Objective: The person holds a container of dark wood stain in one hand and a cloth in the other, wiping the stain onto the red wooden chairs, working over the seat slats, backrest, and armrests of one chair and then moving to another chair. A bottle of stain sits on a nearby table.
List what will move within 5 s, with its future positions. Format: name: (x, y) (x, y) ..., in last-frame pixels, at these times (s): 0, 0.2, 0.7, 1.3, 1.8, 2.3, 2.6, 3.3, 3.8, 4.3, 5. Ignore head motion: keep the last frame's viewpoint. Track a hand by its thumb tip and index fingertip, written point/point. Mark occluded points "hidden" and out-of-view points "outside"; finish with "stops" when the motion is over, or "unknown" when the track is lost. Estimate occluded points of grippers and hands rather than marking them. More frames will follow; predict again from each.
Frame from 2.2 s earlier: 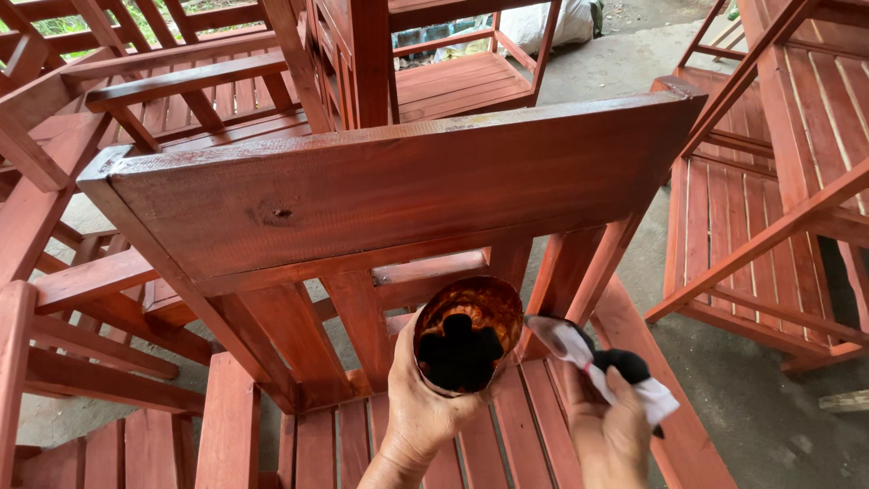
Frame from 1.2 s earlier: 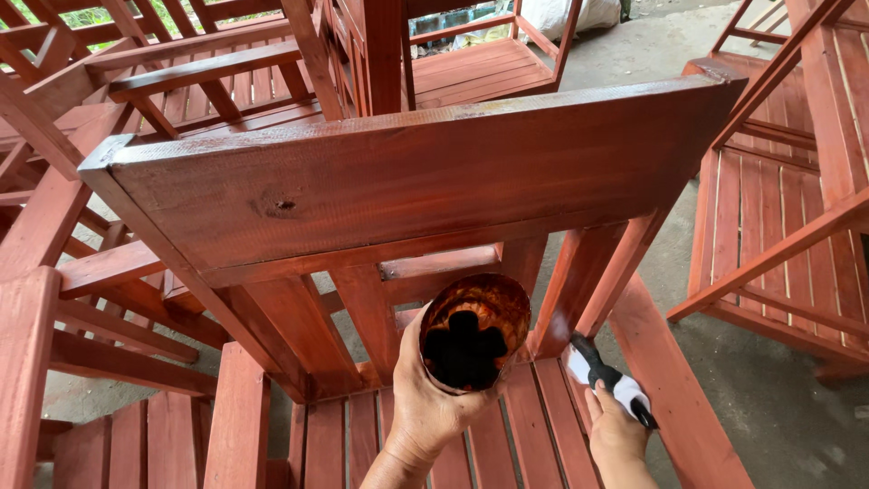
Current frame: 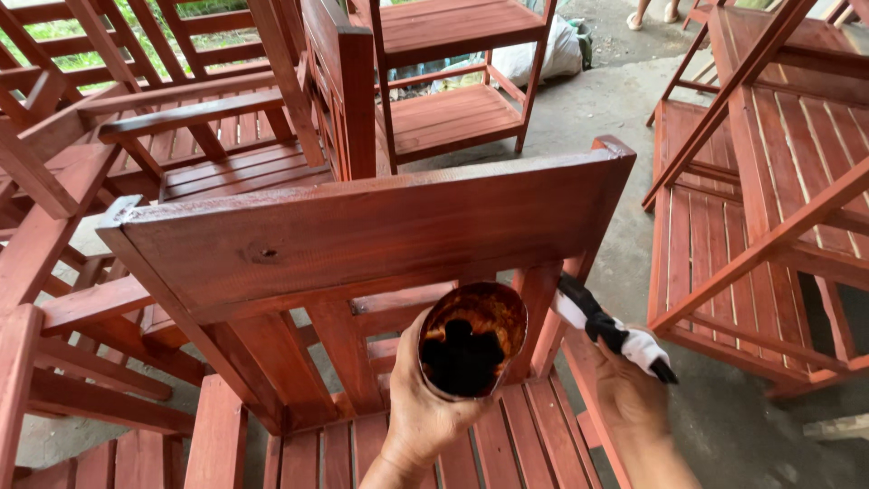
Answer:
cut plastic container of dark stain: (471, 341) (463, 340) (464, 345) (450, 345) (458, 353) (468, 348) (467, 348) (470, 340) (480, 335) (469, 347) (475, 347)
black and white cloth: (610, 329) (626, 326) (573, 372) (576, 351) (571, 349) (587, 319) (555, 364) (585, 334) (591, 332) (553, 368) (597, 324)
left hand: (498, 385)/(444, 307) (492, 381)/(434, 309) (491, 393)/(437, 315) (477, 389)/(424, 315) (483, 394)/(434, 322) (491, 396)/(442, 318) (489, 390)/(440, 314) (492, 385)/(438, 308) (504, 381)/(451, 305) (495, 392)/(445, 319) (500, 390)/(447, 317)
right hand: (610, 336)/(629, 331) (625, 341)/(645, 333) (557, 372)/(569, 366) (567, 347)/(577, 330) (557, 347)/(569, 340) (575, 319)/(587, 310) (553, 360)/(564, 352) (570, 326)/(587, 318) (578, 325)/(593, 321) (545, 367)/(556, 356) (586, 325)/(597, 313)

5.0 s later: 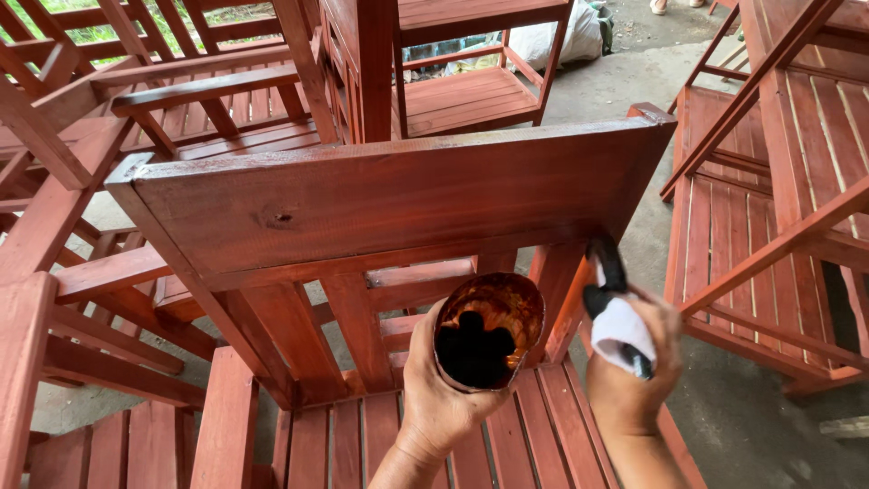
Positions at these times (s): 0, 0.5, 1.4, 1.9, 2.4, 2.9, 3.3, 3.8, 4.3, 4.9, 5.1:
cut plastic container of dark stain: (487, 331) (494, 343) (492, 344) (493, 346) (477, 347) (474, 348) (475, 341) (461, 338) (459, 328) stops
black and white cloth: (616, 312) (556, 379) (565, 374) (574, 360) (563, 388) (565, 382) (573, 390) (562, 400) (611, 347) (638, 316) (617, 332)
left hand: (513, 377)/(460, 300) (515, 387)/(464, 314) (513, 390)/(461, 314) (514, 391)/(463, 314) (502, 391)/(449, 319) (500, 391)/(447, 321) (504, 383)/(447, 315) (489, 382)/(434, 310) (494, 369)/(432, 298) (498, 369)/(440, 297) (502, 369)/(439, 298)
right hand: (605, 313)/(617, 301) (551, 377)/(557, 366) (560, 375)/(566, 364) (563, 356)/(569, 347) (557, 386)/(561, 380) (557, 379)/(563, 374) (566, 391)/(577, 390) (565, 391)/(564, 396) (617, 341)/(607, 334) (647, 326)/(643, 307) (621, 345)/(612, 329)

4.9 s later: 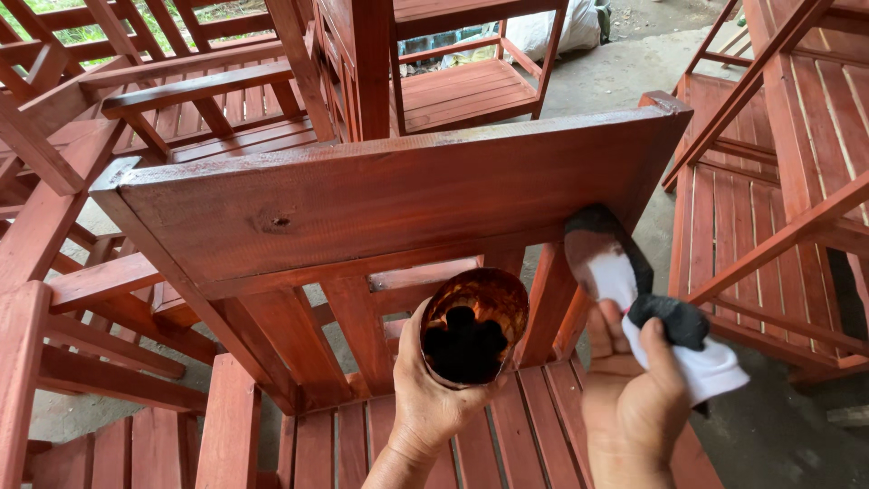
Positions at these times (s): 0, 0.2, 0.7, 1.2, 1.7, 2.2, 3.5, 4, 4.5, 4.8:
black and white cloth: (649, 310) (626, 326) (586, 398) (594, 388) (587, 386) (632, 336) (570, 410) (582, 383) (580, 374) (571, 393)
right hand: (659, 320)/(654, 300) (631, 339)/(621, 322) (593, 406)/(593, 395) (605, 389)/(595, 393) (593, 381)/(583, 382) (635, 338)/(637, 331) (565, 412)/(569, 397) (575, 391)/(583, 378) (571, 385)/(579, 373) (565, 401)/(574, 388)

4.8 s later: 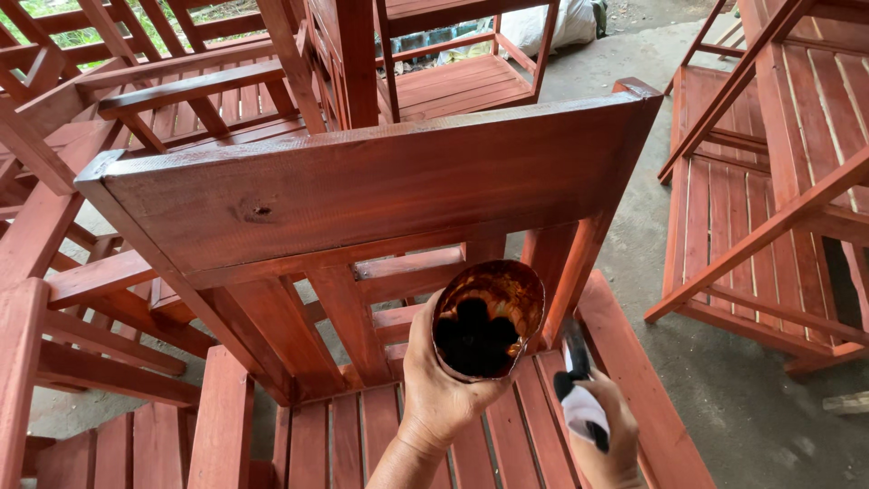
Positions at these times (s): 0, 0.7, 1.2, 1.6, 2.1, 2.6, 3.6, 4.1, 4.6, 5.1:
cut plastic container of dark stain: (487, 321) (482, 326) (492, 327) (492, 320) (499, 321) (494, 322) (502, 320) (505, 318) (492, 323) (492, 309)
black and white cloth: (578, 388) (576, 426) (562, 383) (557, 398) (562, 380) (580, 407) (588, 353) (625, 369) (589, 414) (582, 377)
left hand: (514, 366)/(457, 288) (504, 371)/(450, 295) (509, 371)/(459, 295) (511, 366)/(463, 287) (518, 367)/(471, 289) (513, 365)/(466, 285) (516, 365)/(476, 288) (519, 366)/(479, 285) (510, 369)/(462, 291) (513, 353)/(463, 276)
right hand: (572, 398)/(581, 384) (568, 410)/(564, 381) (556, 396)/(565, 381) (565, 404)/(569, 386) (555, 391)/(563, 378) (572, 414)/(580, 396) (577, 352)/(582, 349) (606, 370)/(620, 358) (575, 403)/(585, 402) (586, 367)/(578, 368)

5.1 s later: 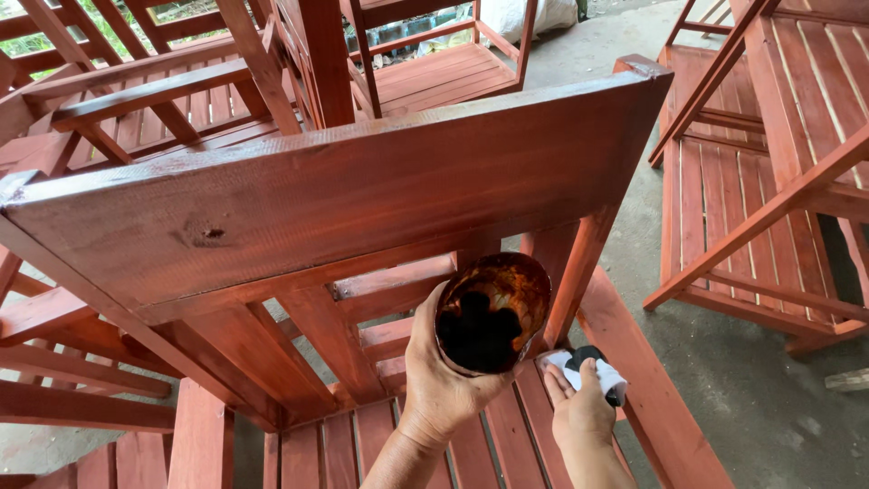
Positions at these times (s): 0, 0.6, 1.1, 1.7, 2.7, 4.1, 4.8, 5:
cut plastic container of dark stain: (492, 314) (494, 301) (491, 305) (473, 302) (450, 316) (444, 318) (432, 325) (416, 333)
black and white cloth: (585, 372) (602, 333) (663, 268) (750, 282) (627, 319) (567, 358) (577, 382) (593, 399)
left hand: (517, 361)/(458, 280) (519, 348)/(458, 263) (518, 355)/(452, 265) (508, 355)/(431, 260) (499, 366)/(415, 277) (485, 357)/(408, 281) (465, 369)/(397, 288) (452, 375)/(383, 296)
right hand: (589, 363)/(581, 363) (608, 333)/(598, 328) (674, 264)/(656, 252) (765, 274)/(746, 257) (623, 315)/(626, 310) (556, 350)/(560, 336) (567, 372)/(579, 368) (597, 380)/(591, 385)

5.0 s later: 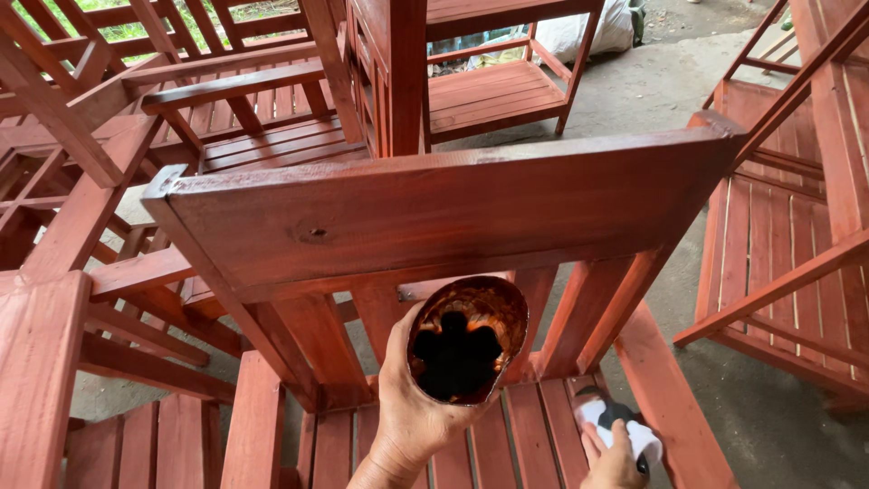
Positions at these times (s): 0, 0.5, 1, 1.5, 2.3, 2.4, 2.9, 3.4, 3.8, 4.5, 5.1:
cut plastic container of dark stain: (467, 340) (389, 383) (350, 406) (351, 415) (328, 391) (328, 391) (320, 379) (308, 379) (300, 389) (278, 385) (272, 384)
black and white cloth: (616, 425) (545, 415) (477, 429) (523, 409) (431, 440) (427, 441) (438, 376) (435, 376) (435, 420) (422, 393) (403, 370)
left hand: (497, 382)/(439, 303) (429, 419)/(360, 347) (391, 444)/(316, 373) (391, 454)/(316, 385) (379, 432)/(311, 370) (377, 432)/(310, 374) (368, 421)/(294, 359) (358, 420)/(287, 362) (349, 422)/(275, 369) (325, 420)/(256, 367) (325, 416)/(259, 370)
right hand: (623, 407)/(616, 411) (557, 400)/(551, 401) (487, 419)/(487, 411) (530, 398)/(523, 393) (427, 455)/(423, 439) (426, 454)/(417, 443) (431, 399)/(421, 376) (440, 423)/(436, 413) (444, 453)/(436, 450) (421, 415)/(413, 400) (390, 375)/(401, 364)

